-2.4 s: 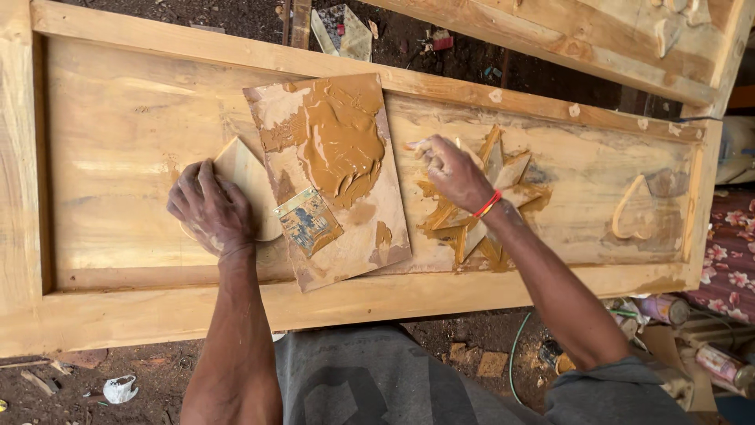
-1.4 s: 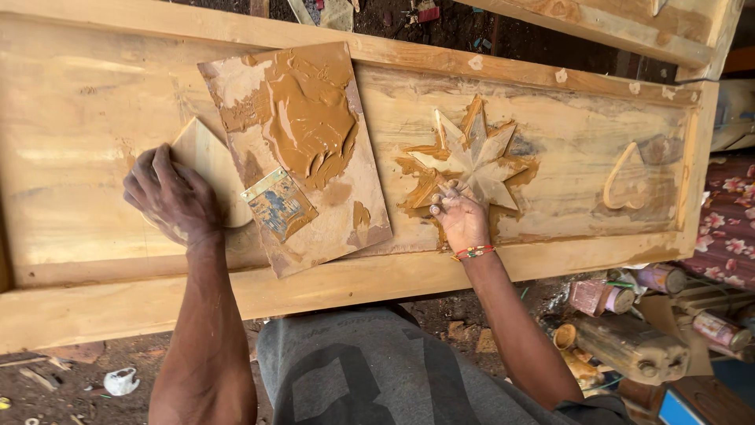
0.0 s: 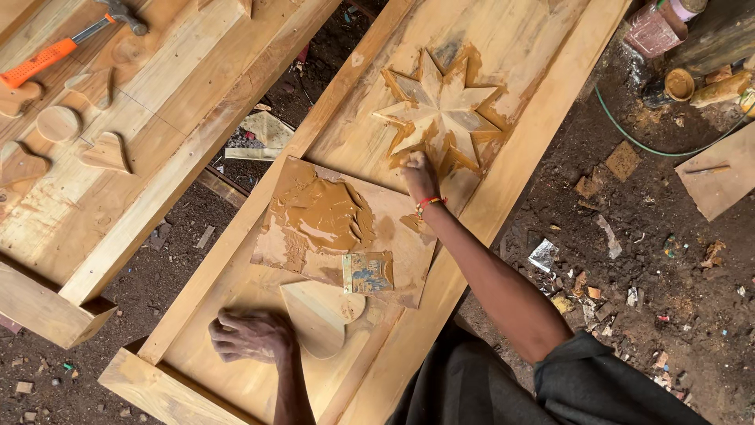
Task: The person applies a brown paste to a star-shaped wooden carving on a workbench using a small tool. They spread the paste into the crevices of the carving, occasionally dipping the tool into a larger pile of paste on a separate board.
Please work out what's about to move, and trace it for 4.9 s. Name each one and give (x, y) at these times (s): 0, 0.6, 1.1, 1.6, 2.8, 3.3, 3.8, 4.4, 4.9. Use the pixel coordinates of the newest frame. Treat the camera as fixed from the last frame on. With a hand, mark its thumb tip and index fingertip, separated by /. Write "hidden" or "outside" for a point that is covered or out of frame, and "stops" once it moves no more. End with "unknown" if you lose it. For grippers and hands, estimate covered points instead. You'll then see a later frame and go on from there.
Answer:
left hand: (242, 313)/(225, 312) (247, 312)/(231, 311) (250, 310)/(235, 310) (247, 315)/(233, 313) (256, 314)/(246, 304) stops
right hand: (399, 166)/(400, 160) (423, 143)/(423, 142) (429, 156)/(422, 145) (427, 161)/(398, 147) (417, 140)/(405, 138) (425, 143)/(402, 141) (430, 151)/(402, 136) (413, 156)/(393, 137) (416, 116)/(412, 109)

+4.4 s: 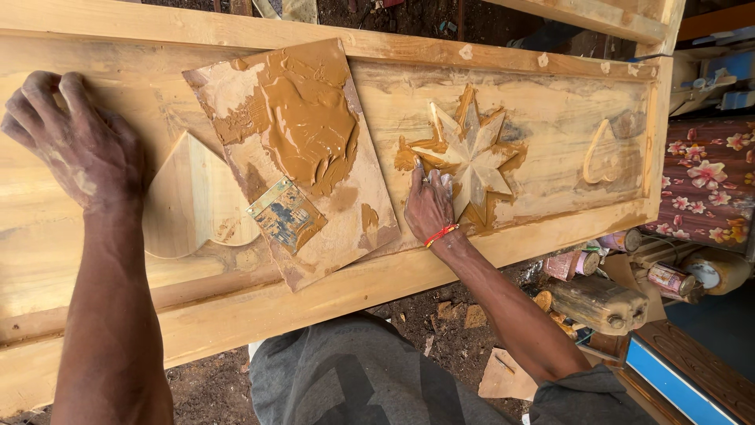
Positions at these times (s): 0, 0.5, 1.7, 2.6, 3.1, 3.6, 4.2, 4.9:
left hand: (86, 136)/(87, 109) (88, 133)/(84, 104) (90, 139)/(83, 105) (90, 132)/(90, 101) (88, 123)/(88, 92) (86, 131)/(89, 101) (83, 126)/(84, 98) (78, 123)/(79, 93)
right hand: (418, 193)/(423, 161) (454, 171)/(456, 162) (419, 164)/(419, 148) (418, 194)/(415, 184) (358, 263)/(355, 251) (430, 207)/(445, 174) (440, 198)/(443, 187) (428, 205)/(430, 197)

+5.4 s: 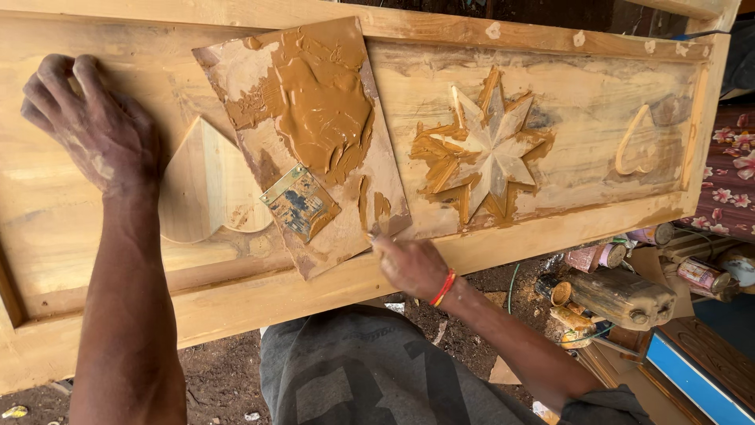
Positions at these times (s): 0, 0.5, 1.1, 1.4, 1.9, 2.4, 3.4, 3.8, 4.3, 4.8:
right hand: (392, 248)/(387, 242) (427, 192)/(437, 160) (366, 247)/(369, 208) (423, 199)/(430, 186) (438, 205)/(448, 196) (457, 215)/(451, 182) (443, 180)/(459, 152) (449, 158)/(459, 140) (436, 178)/(432, 149) (451, 172)/(451, 158)

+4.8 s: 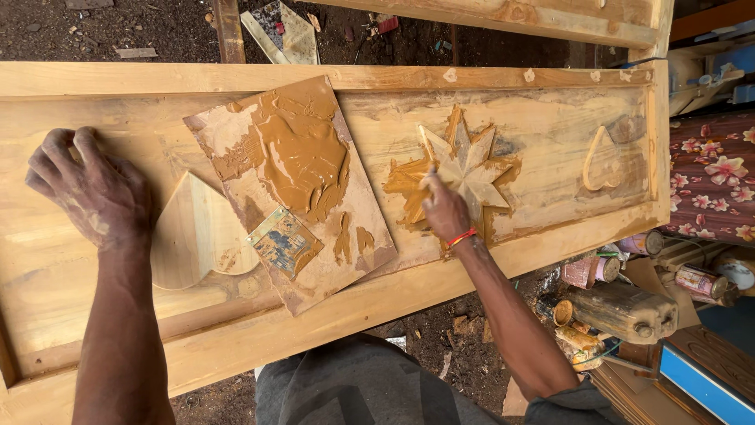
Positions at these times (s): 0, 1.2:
right hand: (429, 200)/(428, 187) (379, 240)/(365, 211)

